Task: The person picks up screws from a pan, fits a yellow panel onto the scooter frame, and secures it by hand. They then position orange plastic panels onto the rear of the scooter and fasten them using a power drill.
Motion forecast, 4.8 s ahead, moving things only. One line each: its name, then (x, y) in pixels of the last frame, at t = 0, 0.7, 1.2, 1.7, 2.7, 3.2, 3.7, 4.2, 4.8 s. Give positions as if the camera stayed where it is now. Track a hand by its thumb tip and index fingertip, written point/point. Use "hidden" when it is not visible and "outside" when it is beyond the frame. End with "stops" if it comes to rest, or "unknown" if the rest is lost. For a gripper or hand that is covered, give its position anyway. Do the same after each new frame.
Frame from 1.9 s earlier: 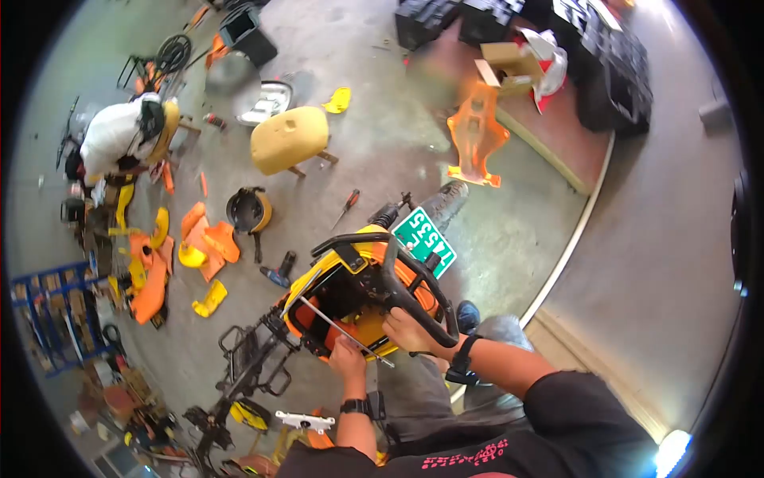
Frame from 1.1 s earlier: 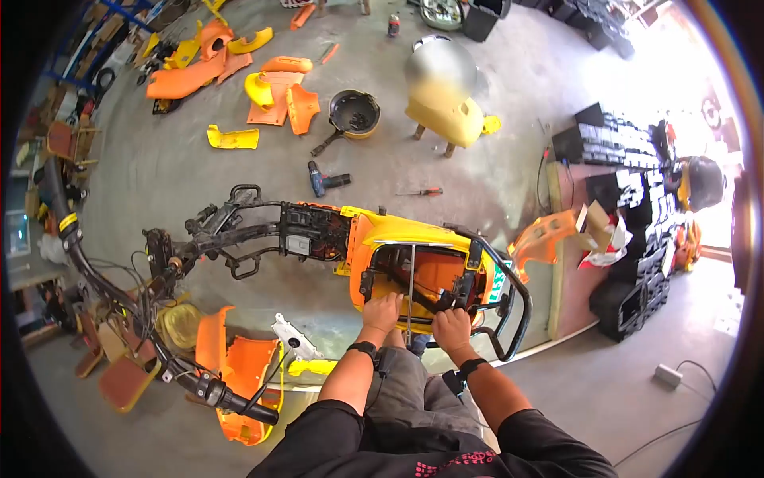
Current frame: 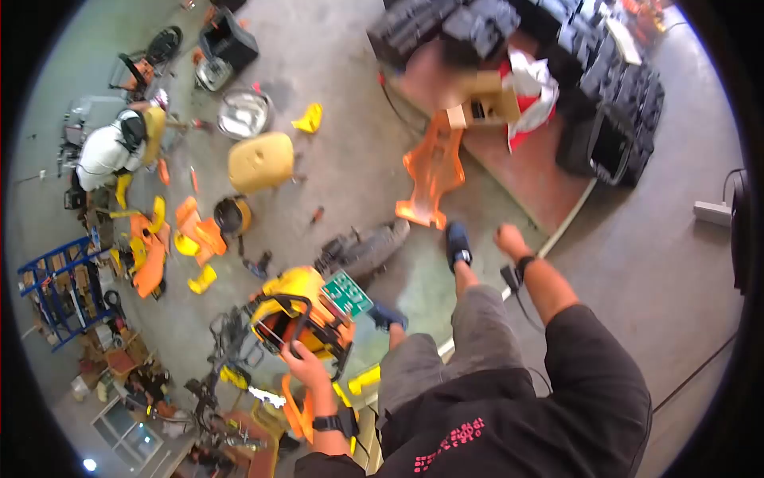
orange plastic rear fender: (432, 168) (430, 184) (438, 199) (419, 229) (408, 262) (387, 267) (392, 264) (388, 251) (368, 257)
left hand: (295, 343)/(290, 341) (290, 350)/(288, 356) (289, 357)/(287, 355) (425, 286)/(410, 273) (367, 249)/(374, 253) (385, 320)/(382, 312) (353, 370)/(337, 365) (365, 288)/(374, 278) (361, 283)/(365, 276)
right hand: (494, 235)/(498, 236) (457, 175)/(465, 178) (455, 184)/(461, 193) (459, 221)/(467, 230) (425, 269)/(408, 250) (376, 268)/(381, 254) (365, 290)/(360, 274) (361, 283)/(351, 275) (347, 262)/(341, 256)

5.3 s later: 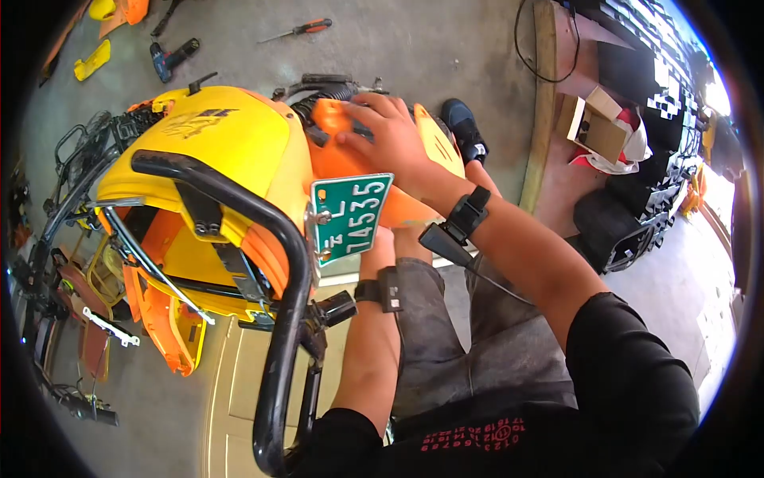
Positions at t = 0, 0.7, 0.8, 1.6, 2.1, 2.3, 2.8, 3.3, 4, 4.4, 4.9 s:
orange plastic rear fender: (388, 167) (401, 181) (399, 179) (398, 144) (395, 152) (391, 151) (393, 152) (389, 153) (375, 139) (379, 139) (427, 204)
left hand: (336, 210)/(340, 195) (336, 214)/(338, 202) (335, 214)/(338, 202) (332, 215)/(333, 204) (339, 214)/(339, 205) (339, 211)/(339, 203) (339, 212)/(337, 203) (345, 216)/(343, 208) (346, 203)/(345, 196) (353, 210)/(351, 204) (411, 245)/(415, 235)
right hand: (345, 136)/(351, 103) (325, 165)/(320, 131) (322, 162)/(323, 130) (305, 138)/(329, 110) (424, 109)/(429, 107) (414, 109)/(423, 114) (421, 109)/(422, 106) (413, 106)/(412, 107) (413, 101)/(411, 101) (433, 118)/(443, 106) (420, 148)/(432, 125)

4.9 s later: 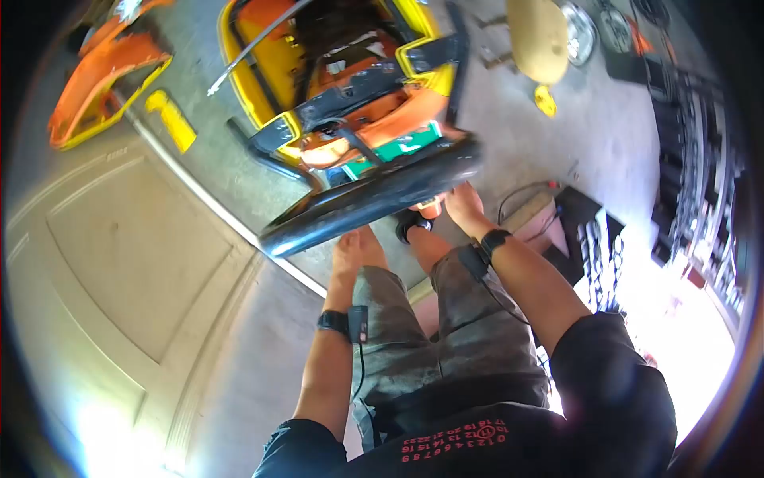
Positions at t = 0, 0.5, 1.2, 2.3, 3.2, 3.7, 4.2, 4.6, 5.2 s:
orange plastic rear fender: (427, 206) (391, 168) (401, 159) (426, 170) stops
left hand: (353, 232)/(357, 231) (364, 283)/(370, 283) (341, 296)/(348, 297) (244, 238)/(238, 225) (340, 160)/(344, 134) (286, 102)/(293, 135) (238, 130)/(265, 154) (218, 207)/(212, 210) (350, 216)/(331, 257)
right hand: (444, 178)/(453, 177) (409, 202)/(444, 169) (423, 197)/(447, 180) (463, 416)/(465, 413) (628, 272)/(624, 269) (660, 230)/(660, 218) unknown

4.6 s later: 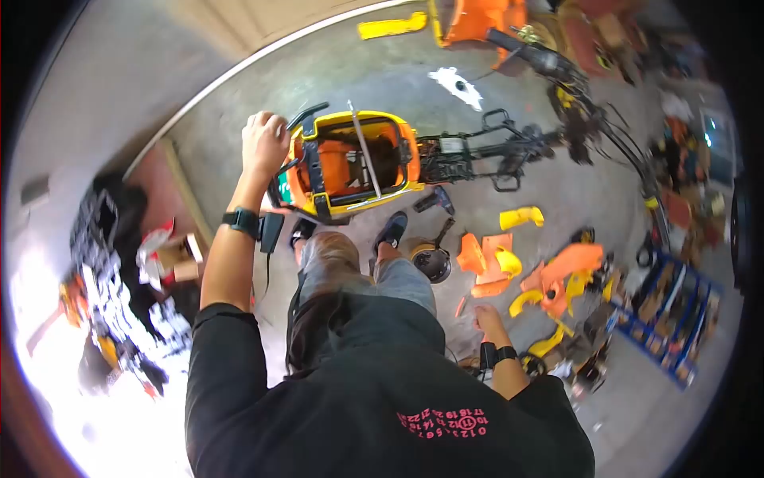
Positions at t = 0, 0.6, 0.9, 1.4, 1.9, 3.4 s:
left hand: (284, 126)/(284, 122) (270, 167)/(259, 157) (275, 193)/(267, 184) (278, 192)/(270, 191) (244, 155)/(226, 152) (252, 177)/(245, 171)
right hand: (474, 305)/(472, 308) (444, 217)/(444, 218) (436, 209)/(436, 209) (417, 210)/(413, 210) (405, 286)/(404, 289) (426, 269)/(424, 265)

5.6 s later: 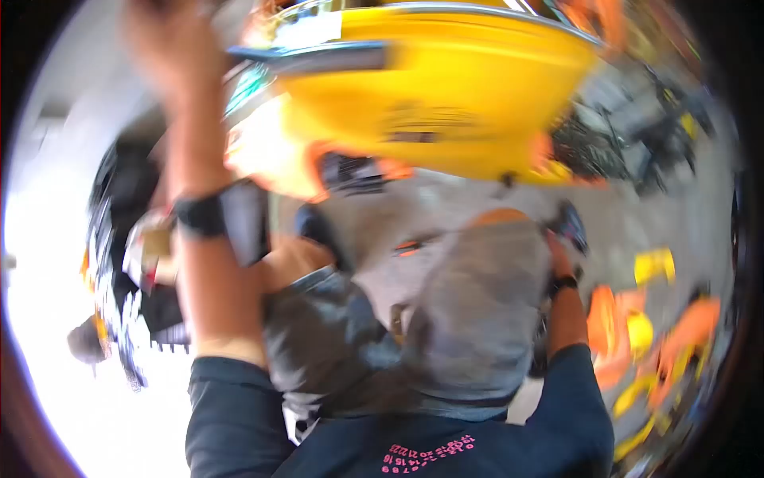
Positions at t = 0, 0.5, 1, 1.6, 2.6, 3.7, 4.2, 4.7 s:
blue cordless power drill: (568, 227) (612, 246) (697, 292) (310, 305) (372, 262) (366, 293) stops
handful of small dark screws: hidden hidden hidden hidden (382, 271) (425, 231) (399, 236) (377, 240)
left hand: outside outside (97, 107)/(103, 86) (314, 299)/(322, 296) (376, 281)/(365, 270) (411, 208)/(421, 224) (354, 184)/(377, 190) (359, 216)/(377, 226)
right hand: (548, 232)/(546, 243) (561, 236)/(560, 248) (693, 350)/(668, 332) (343, 354)/(371, 333) (376, 257)/(356, 250) (443, 199)/(411, 206) (374, 228)/(360, 192) (379, 238)/(369, 230)

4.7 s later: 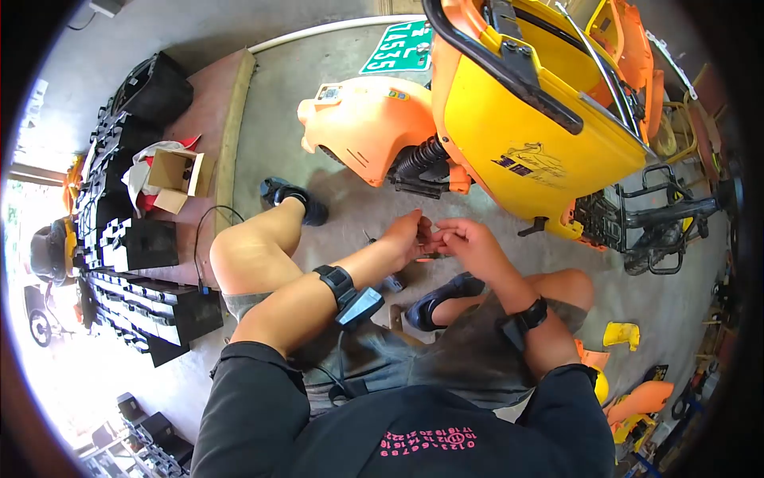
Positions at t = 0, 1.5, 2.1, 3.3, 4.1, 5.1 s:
handful of small dark screws: (434, 237) (464, 204) (464, 200) (464, 200) hidden hidden
left hand: (419, 212)/(431, 225) (453, 187)/(445, 182) (457, 187)/(445, 187) (459, 186)/(449, 186) stops
right hand: (446, 235)/(435, 225) (462, 199)/(465, 197) (469, 195)/(471, 188) (461, 200)/(467, 197) (461, 192)/(468, 197) (460, 190)/(454, 194)

